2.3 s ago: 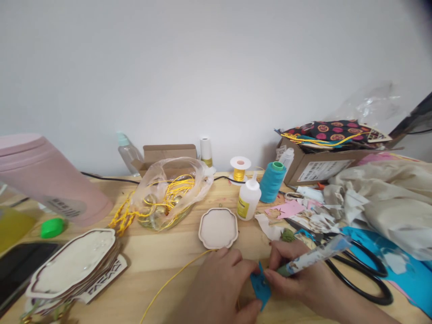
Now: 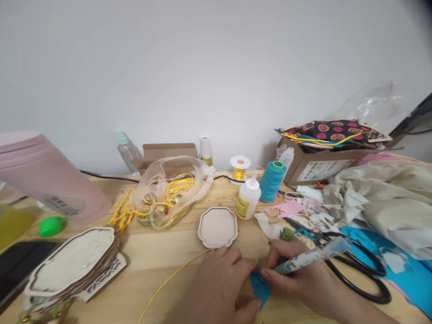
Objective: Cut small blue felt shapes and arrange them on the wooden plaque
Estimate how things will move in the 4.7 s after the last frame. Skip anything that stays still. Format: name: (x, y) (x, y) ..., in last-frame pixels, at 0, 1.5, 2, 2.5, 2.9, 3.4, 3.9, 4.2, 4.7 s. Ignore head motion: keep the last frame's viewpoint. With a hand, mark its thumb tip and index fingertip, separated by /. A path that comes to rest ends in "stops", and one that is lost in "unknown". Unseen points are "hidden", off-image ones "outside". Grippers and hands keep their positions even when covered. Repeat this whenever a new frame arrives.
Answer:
patterned marker pen: (313, 256) (316, 229) (319, 236) (325, 251) (333, 253) (318, 251) (320, 266) (318, 270) (317, 271)
left hand: (256, 304)/(258, 280) (244, 268)/(248, 268) unknown
right hand: (261, 271)/(274, 280) (278, 229)/(292, 243) (271, 241)/(284, 253) (271, 247)/(272, 248) (277, 264)/(270, 266) (269, 265)/(283, 276) (270, 283)/(279, 291) (268, 283)/(279, 294) (271, 287)/(278, 296)

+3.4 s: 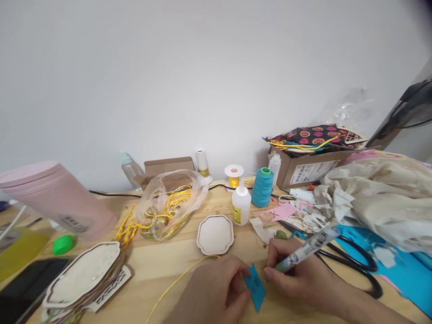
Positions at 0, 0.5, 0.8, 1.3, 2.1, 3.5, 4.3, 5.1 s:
patterned marker pen: (306, 250) (308, 265) (307, 269) stops
left hand: (243, 291)/(250, 286) (245, 288)/(251, 291) (245, 296)/(252, 288) (245, 297)/(252, 290) (245, 299)/(258, 298) (248, 301)/(258, 295) (247, 299)/(258, 296) (249, 298)/(256, 298)
right hand: (263, 268)/(275, 277) (263, 285)/(271, 292) (262, 286)/(272, 295) (264, 289)/(271, 297) stops

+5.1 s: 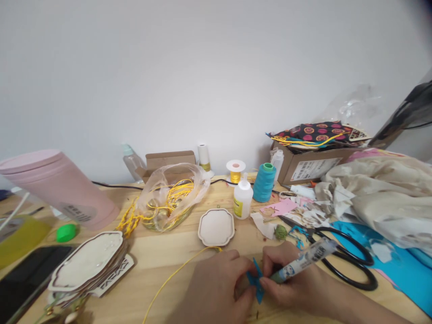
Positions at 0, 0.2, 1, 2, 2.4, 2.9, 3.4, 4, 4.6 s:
patterned marker pen: (304, 261) (303, 261) (304, 258) (303, 262) (302, 260) (303, 261) (308, 239) (306, 254) (306, 252)
right hand: (263, 279)/(271, 288) (263, 277)/(271, 286) (265, 276)/(276, 285) (266, 284)/(273, 291) (263, 280)/(272, 290) (264, 284)/(272, 291) (264, 261)/(280, 270) (266, 273)/(276, 280) (264, 272)/(275, 280)

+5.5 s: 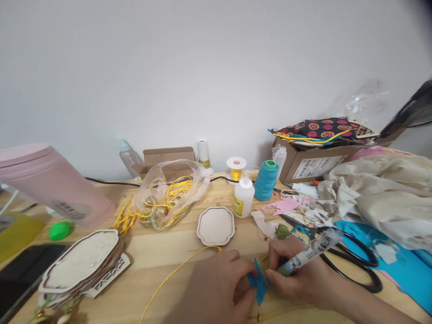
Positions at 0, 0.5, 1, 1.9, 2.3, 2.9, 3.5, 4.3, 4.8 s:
left hand: (251, 290)/(259, 284) (253, 289)/(259, 286) (251, 291)/(260, 286) (251, 292)/(259, 289) (251, 292)/(260, 285) (251, 292)/(256, 279) stops
right hand: (264, 271)/(277, 280) (266, 271)/(280, 280) (268, 275)/(280, 283) (265, 276)/(275, 283) (266, 266)/(279, 274) (262, 259)/(276, 268) (260, 261)/(274, 269) stops

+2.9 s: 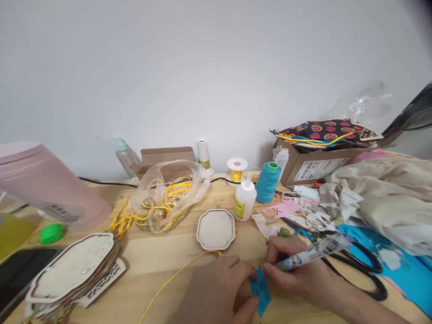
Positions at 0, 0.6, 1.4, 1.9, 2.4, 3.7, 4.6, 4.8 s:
patterned marker pen: (313, 253) (311, 252) (310, 251) (310, 252) (311, 250) (310, 252) (311, 251) (310, 245)

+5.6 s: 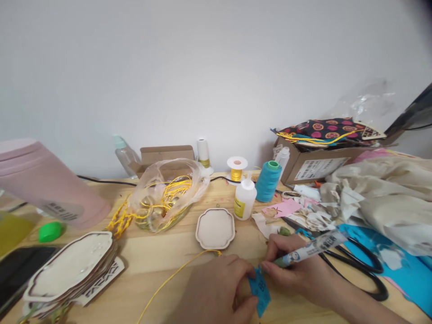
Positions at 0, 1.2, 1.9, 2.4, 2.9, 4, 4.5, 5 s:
patterned marker pen: (311, 249) (311, 247) (311, 247) (310, 249) (310, 250) (309, 251) (310, 249) (310, 240)

